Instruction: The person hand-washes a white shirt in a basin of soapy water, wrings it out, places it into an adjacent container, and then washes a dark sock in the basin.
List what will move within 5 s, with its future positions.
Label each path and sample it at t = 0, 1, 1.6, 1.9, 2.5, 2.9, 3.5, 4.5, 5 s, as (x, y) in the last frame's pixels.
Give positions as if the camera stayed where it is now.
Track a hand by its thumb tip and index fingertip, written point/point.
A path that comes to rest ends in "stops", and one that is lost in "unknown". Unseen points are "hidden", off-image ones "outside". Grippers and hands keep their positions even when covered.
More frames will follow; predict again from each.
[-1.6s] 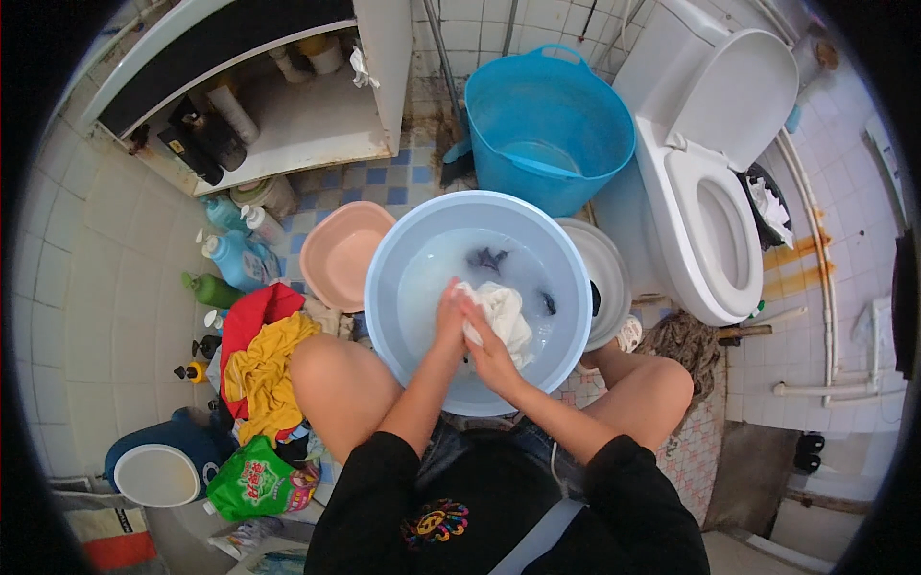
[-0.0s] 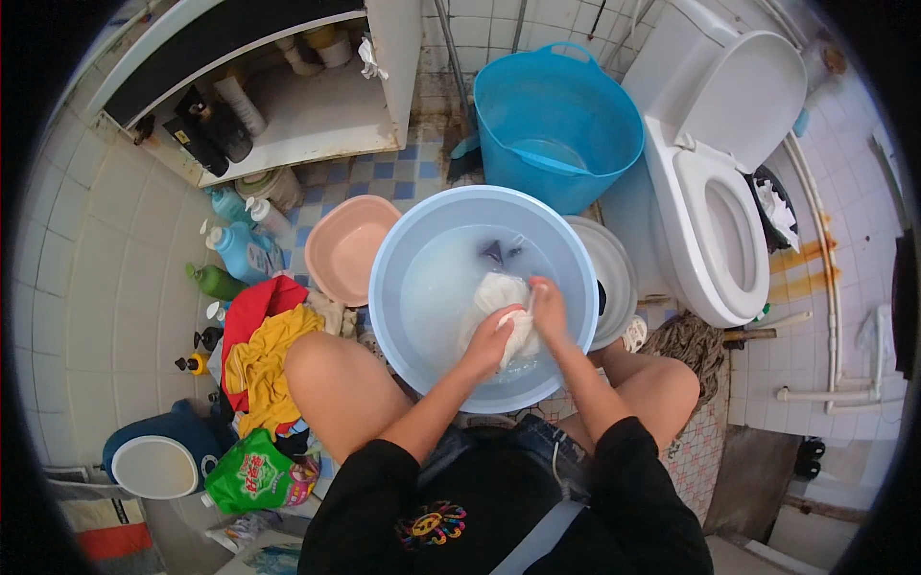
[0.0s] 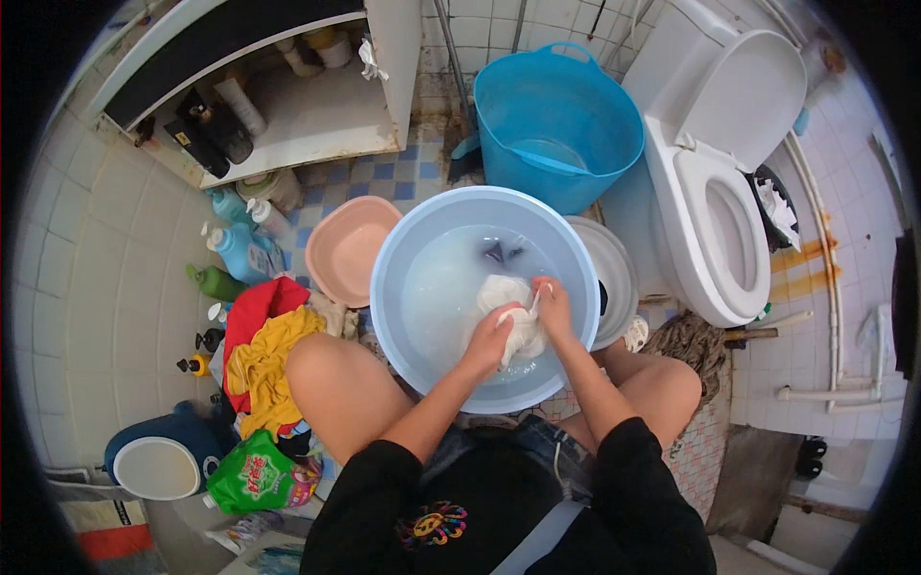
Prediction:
white shirt: (509, 312) (500, 311) (505, 310) (504, 311) (486, 298) (496, 301) (487, 303) (486, 300) (505, 316)
left hand: (492, 312)/(497, 298) (461, 291)/(472, 282) (487, 305)/(493, 290) (489, 318)/(488, 310) (478, 291)/(471, 276) (477, 297)/(482, 285) (493, 311)/(498, 299) (492, 310)/(504, 303) (482, 300)/(494, 298)
right hand: (517, 289)/(511, 284) (543, 272)/(529, 276) (546, 270)/(535, 277) (527, 287)/(525, 280) (492, 304)/(495, 299) (494, 306)/(491, 283) (513, 293)/(501, 280) (506, 303)/(501, 282) (548, 268)/(522, 269)

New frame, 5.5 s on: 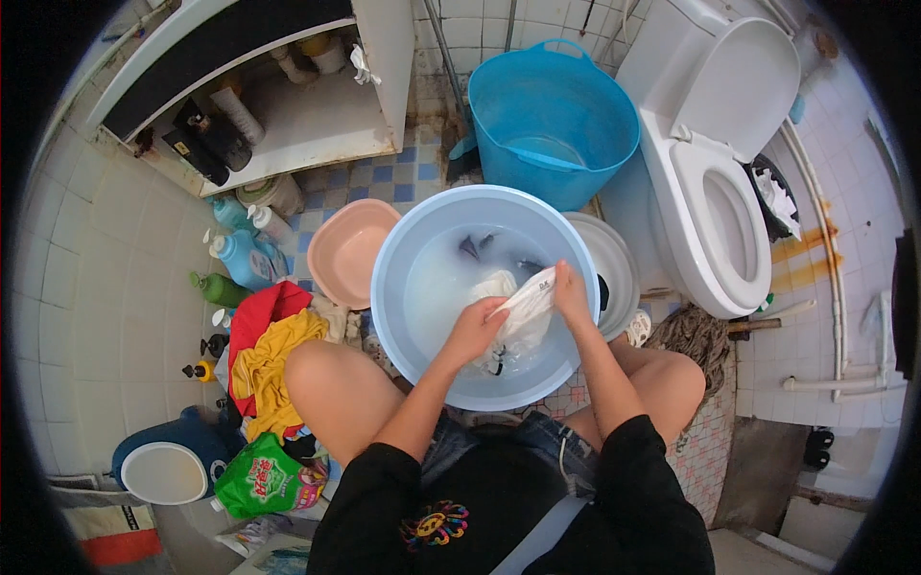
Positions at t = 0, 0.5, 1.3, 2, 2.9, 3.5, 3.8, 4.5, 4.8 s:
white shirt: (520, 312) (510, 298) (537, 298) (490, 307) (534, 290) (487, 296) (504, 294) (509, 301) (508, 303)
left hand: (502, 316)/(503, 308) (477, 305)/(475, 291) (540, 339)/(519, 278) (497, 324)/(482, 278) (537, 333)/(499, 254) (498, 313)/(477, 270) (517, 319)/(486, 257) (523, 335)/(494, 283) (519, 337)/(505, 289)
right hand: (553, 265)/(543, 274) (542, 266)/(535, 260) (556, 277)/(545, 269) (488, 348)/(495, 282) (548, 284)/(554, 255) (509, 334)/(510, 268) (501, 314)/(512, 274) (514, 316)/(521, 276) (501, 322)/(511, 273)

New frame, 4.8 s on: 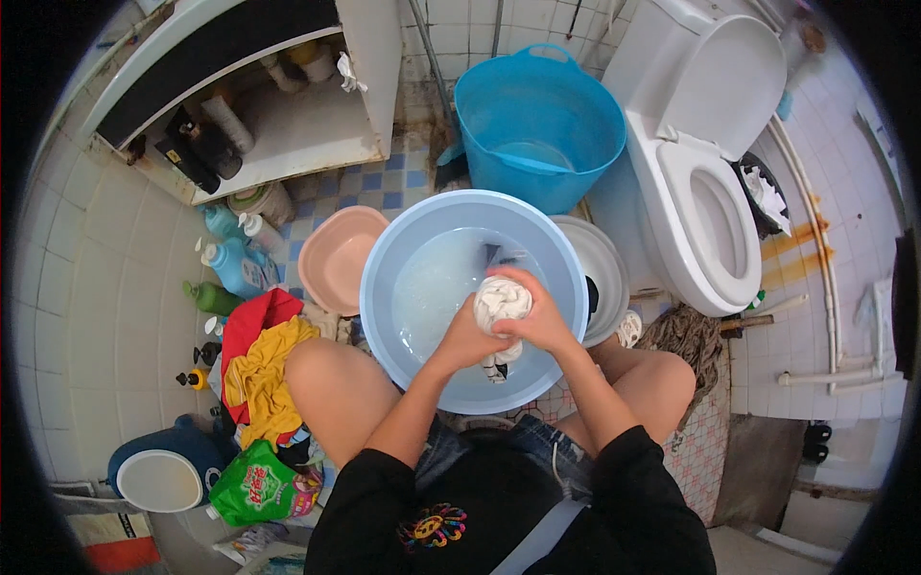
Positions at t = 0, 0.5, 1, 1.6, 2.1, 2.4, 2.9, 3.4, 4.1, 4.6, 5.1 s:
white shirt: (501, 306) (497, 312) (494, 306) (505, 327) (483, 285) (454, 270) (433, 268) (444, 275) (462, 279) (417, 272) (445, 280)
left hand: (512, 339)/(498, 292) (517, 337)/(495, 305) (514, 336)/(491, 292) (526, 340)/(516, 304) (503, 313)/(475, 285) (480, 284)/(447, 257) (460, 273)/(419, 258) (470, 283)/(431, 265) (481, 294)/(448, 265) (431, 273)/(393, 263) (465, 292)/(426, 275)
right hand: (493, 324)/(503, 276) (495, 295)/(507, 298) (498, 305)/(505, 271) (492, 303)/(501, 295) (482, 291)/(498, 263) (478, 305)/(480, 278) (465, 336)/(480, 282) (468, 310)/(477, 269) (465, 337)/(462, 295) (473, 321)/(486, 279) (468, 326)/(472, 287)

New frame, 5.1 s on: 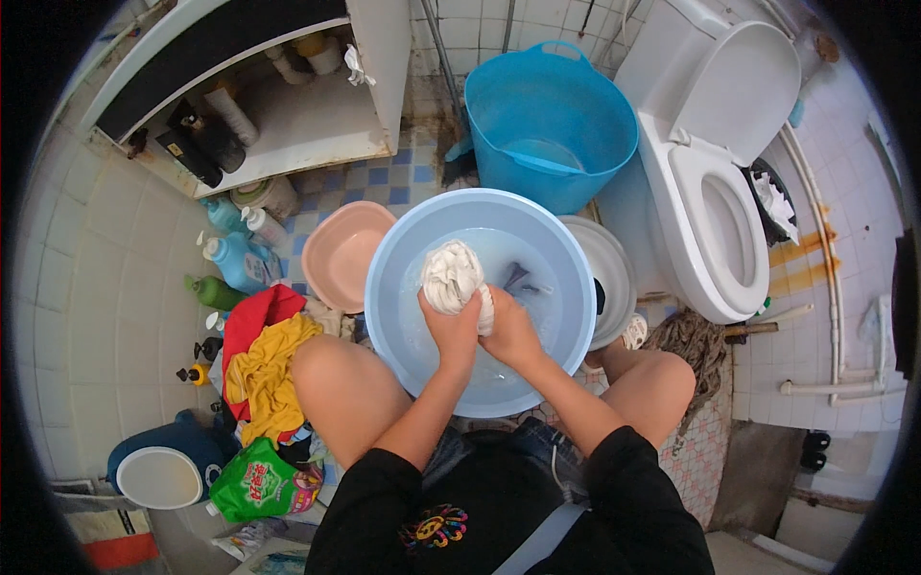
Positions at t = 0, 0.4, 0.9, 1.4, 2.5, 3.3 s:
white shirt: (455, 280) (470, 281) (482, 276) (621, 239) (604, 276) (604, 276)
left hand: (475, 293)/(435, 275) (487, 300)/(450, 272) (488, 283)/(466, 264) (602, 249)/(583, 227) (446, 278)/(470, 278) (493, 291)/(495, 285)
right hand: (477, 327)/(482, 289) (474, 331)/(481, 303) (496, 315)/(506, 277) (622, 265)/(634, 250) (504, 301)/(514, 279) (525, 282)/(530, 277)

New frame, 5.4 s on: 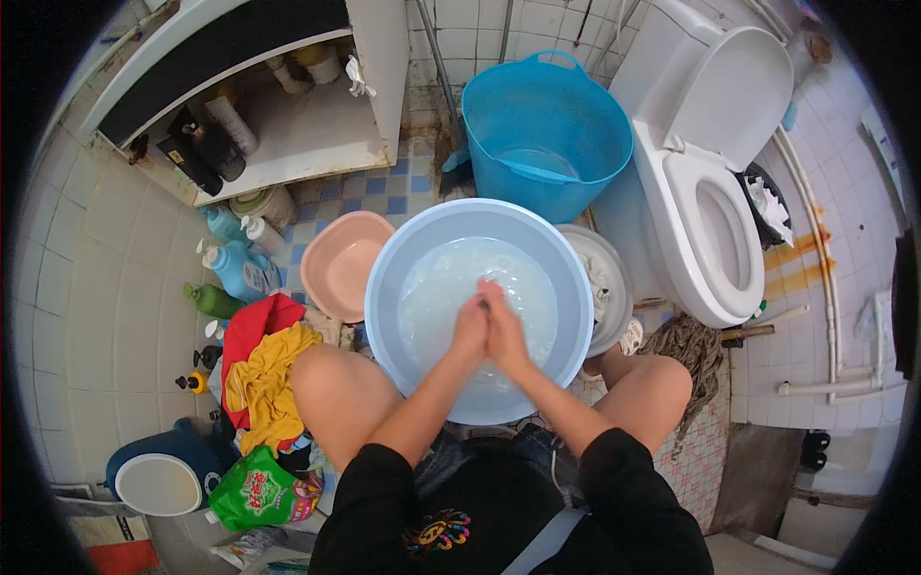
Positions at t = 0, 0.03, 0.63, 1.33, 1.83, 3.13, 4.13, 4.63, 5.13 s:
dark sock: (485, 306) (498, 297) (474, 295) (515, 301) (508, 288) (508, 308) (501, 305) (498, 303) (470, 314)
left hand: (473, 295)/(486, 291) (486, 301)/(499, 297) (473, 294)/(485, 288) (481, 283)/(522, 289) (497, 289)/(502, 279) (503, 314)/(519, 312) (468, 295)/(482, 288) (453, 281)/(463, 287) (460, 290)/(474, 305)
right hand: (489, 309)/(485, 286) (502, 300)/(497, 279) (483, 323)/(480, 296) (539, 287)/(524, 277) (509, 312)/(511, 298) (514, 300)/(518, 276) (480, 330)/(482, 300) (531, 272)/(520, 285) (478, 323)/(484, 321)

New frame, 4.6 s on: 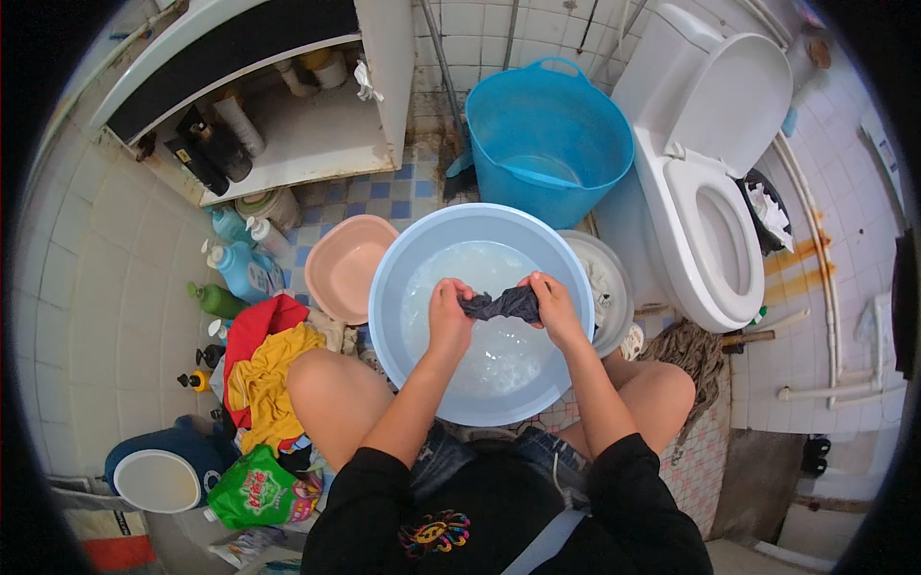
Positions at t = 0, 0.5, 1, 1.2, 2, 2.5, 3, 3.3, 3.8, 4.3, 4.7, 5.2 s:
dark sock: (502, 305) (475, 315) (502, 327) (486, 323) (480, 313) (499, 321) (513, 327) (507, 328) (515, 342) (495, 299) (493, 306) (504, 307)
left hand: (458, 282)/(469, 288) (466, 292)/(479, 307) (484, 298)/(501, 318) (471, 296)/(489, 311) (483, 298)/(489, 292) (489, 305)/(494, 292) (494, 307)/(506, 298) (497, 310)/(508, 304) (496, 315)/(512, 309) (461, 283)/(478, 281) (460, 283)/(474, 296) (482, 292)/(488, 304)
right hand: (535, 275)/(524, 288) (482, 324)/(489, 323) (505, 304)/(513, 309) (498, 304)/(505, 311) (490, 319)/(487, 304) (506, 304)/(500, 284) (510, 305)/(511, 282) (513, 306)/(518, 280) (516, 303)/(514, 286) (508, 300)/(511, 298) (513, 298)/(521, 296) (525, 290)/(521, 290)

